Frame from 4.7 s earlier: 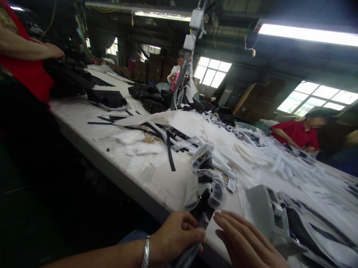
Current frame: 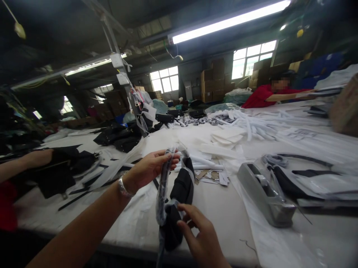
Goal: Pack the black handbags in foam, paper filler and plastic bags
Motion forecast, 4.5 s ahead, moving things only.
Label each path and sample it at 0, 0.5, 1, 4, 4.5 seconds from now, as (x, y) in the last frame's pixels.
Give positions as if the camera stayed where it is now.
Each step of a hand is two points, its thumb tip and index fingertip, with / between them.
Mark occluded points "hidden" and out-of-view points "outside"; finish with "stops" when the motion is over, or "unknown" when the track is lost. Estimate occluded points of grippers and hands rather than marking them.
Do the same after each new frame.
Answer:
black handbag with foam and plastic-wrapped strap: (176, 203) (182, 204) (179, 195) hidden (165, 226)
coiled black strap in plastic sleeve: hidden hidden hidden (207, 173) (175, 192)
left hand: (173, 156)/(178, 154) (169, 137)/(182, 138) (162, 143)/(168, 150) unknown
right hand: (181, 223)/(177, 208) (184, 168)/(178, 163) (189, 147)/(183, 146) (207, 163)/(212, 174) (176, 174)/(178, 186)

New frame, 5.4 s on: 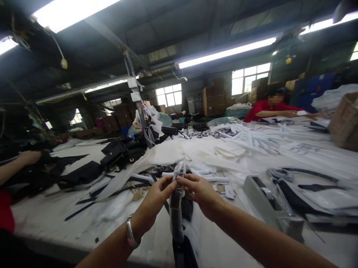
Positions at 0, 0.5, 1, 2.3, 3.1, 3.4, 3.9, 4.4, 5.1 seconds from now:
black handbag with foam and plastic-wrapped strap: (181, 222) (184, 219) (183, 209) (182, 210) (177, 216) (175, 219) (174, 220) (175, 216) (178, 219)
small cardboard buckle protector: hidden hidden (228, 191) hidden hidden (164, 183) (169, 186) (167, 185) (171, 190)
left hand: (180, 179)/(181, 177) (177, 183)/(179, 178) (176, 183)/(175, 184) (178, 183)/(181, 179) (176, 186)/(169, 177) (174, 189)/(167, 177) (174, 190)/(175, 185) (175, 190)/(176, 185) (179, 191)/(177, 191)
right hand: (178, 177)/(176, 180) (193, 176)/(189, 183) (226, 189)/(228, 186) (184, 186)/(181, 192) (179, 184)/(177, 190) (178, 186)/(175, 186) (189, 178)/(179, 186) (181, 192)/(179, 188) (180, 194)/(179, 189)

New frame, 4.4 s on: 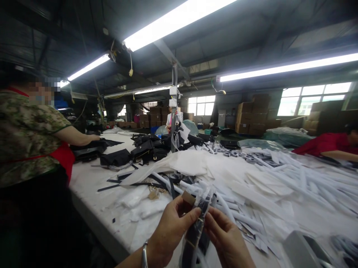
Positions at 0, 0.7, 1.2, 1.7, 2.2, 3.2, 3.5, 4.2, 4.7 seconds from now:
black handbag with foam and plastic-wrapped strap: (195, 238) (200, 245) (200, 247) (204, 249) (204, 251) (216, 254) (216, 254) (208, 253) (210, 251)
small cardboard buckle protector: (192, 199) (196, 207) (201, 211) (202, 213) (204, 213) hidden hidden (206, 214) (208, 216)
left hand: (202, 209)/(202, 204) (206, 212)/(202, 212) (202, 214)/(205, 214) (198, 216)/(205, 215) (203, 217)/(207, 218) (202, 227)/(204, 205) (204, 225)/(206, 205) (209, 214)/(200, 206) (210, 216)/(202, 205)
right hand: (206, 213)/(202, 208) (206, 216)/(203, 209) (205, 213)/(206, 218) (204, 215)/(209, 222) (206, 216)/(211, 222) (210, 218)/(206, 212) (209, 216)/(207, 212) (211, 218)/(202, 211) (216, 212)/(206, 218)

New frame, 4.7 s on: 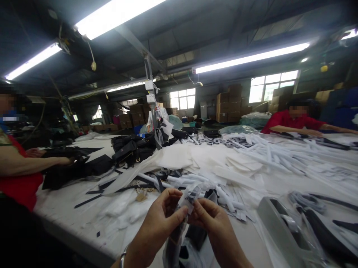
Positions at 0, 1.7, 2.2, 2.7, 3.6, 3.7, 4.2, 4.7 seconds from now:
black handbag with foam and plastic-wrapped strap: (190, 238) (200, 225) hidden hidden (189, 233) (190, 233) (190, 232) (194, 232)
piece of clear tape: hidden hidden (330, 264) (284, 258) hidden hidden hidden hidden
right hand: (194, 201)/(187, 208) (314, 241)/(316, 251) (340, 266)/outside (290, 256)/(285, 257) (196, 208)/(202, 183) (196, 207)/(201, 184) (199, 212)/(202, 187) (204, 212)/(202, 180)

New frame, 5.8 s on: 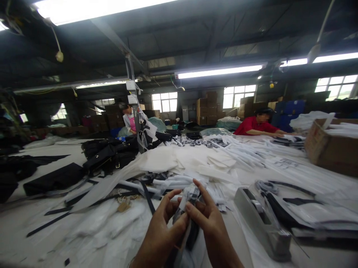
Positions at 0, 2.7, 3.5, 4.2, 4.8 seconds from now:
black handbag with foam and plastic-wrapped strap: (189, 231) (189, 221) stops
brown and white hang tags on a string: hidden (117, 223) outside outside (165, 253)
left hand: (189, 209)/(181, 191) (128, 190)/(128, 193) (138, 234)/(138, 240) (156, 249)/(158, 258) (142, 224)/(144, 240)
right hand: (190, 201)/(195, 180) (153, 230)/(150, 215) outside/(144, 232) outside/(163, 232) (173, 256)/(161, 240)

